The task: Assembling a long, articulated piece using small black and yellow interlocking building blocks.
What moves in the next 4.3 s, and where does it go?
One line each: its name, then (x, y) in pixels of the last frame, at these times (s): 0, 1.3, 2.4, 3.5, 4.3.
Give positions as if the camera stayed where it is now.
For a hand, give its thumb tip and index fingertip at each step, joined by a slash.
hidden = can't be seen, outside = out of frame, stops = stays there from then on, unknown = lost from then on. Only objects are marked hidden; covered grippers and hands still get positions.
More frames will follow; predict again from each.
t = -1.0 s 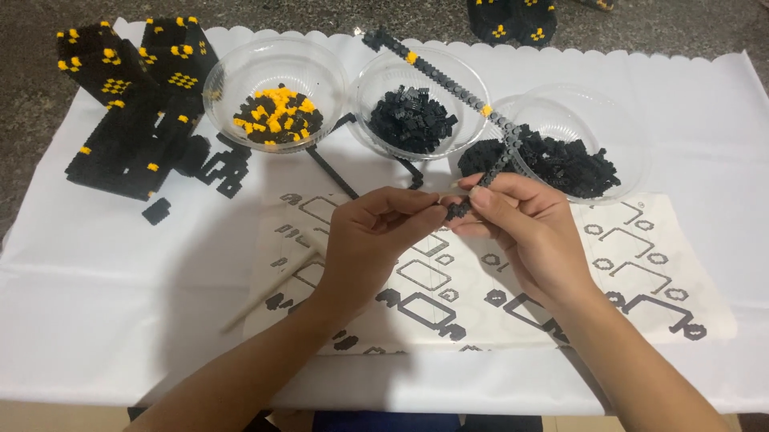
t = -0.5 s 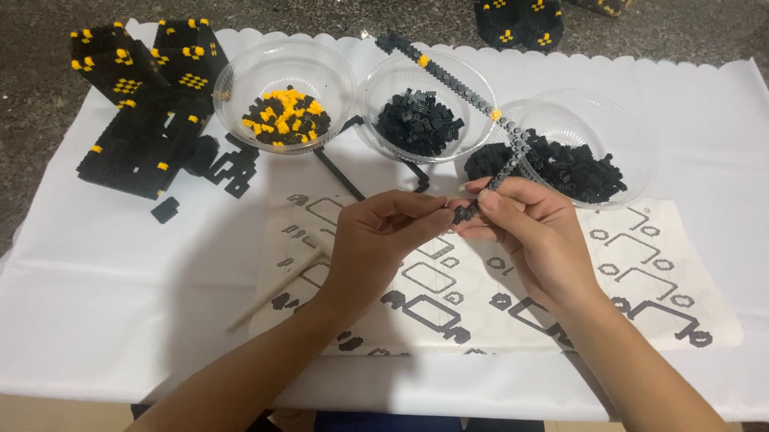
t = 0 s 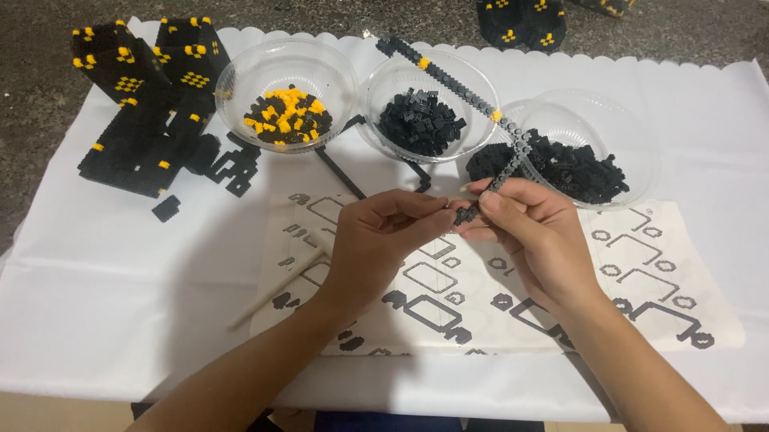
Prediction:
long black and yellow block frame: (496, 116) (397, 217) (399, 219) (397, 224) (449, 156)
small white plastic mallet: (286, 282) (285, 300) (394, 305) hidden hidden
left hand: (447, 220)/(448, 206) (260, 332)/(268, 295) (348, 342)/(383, 296) (267, 197)/(267, 181) (329, 146)/(336, 154)
right hand: (486, 201)/(476, 209) (421, 273)/(418, 209) (428, 266)/(411, 245) (420, 262)/(418, 209) (473, 209)/(491, 145)

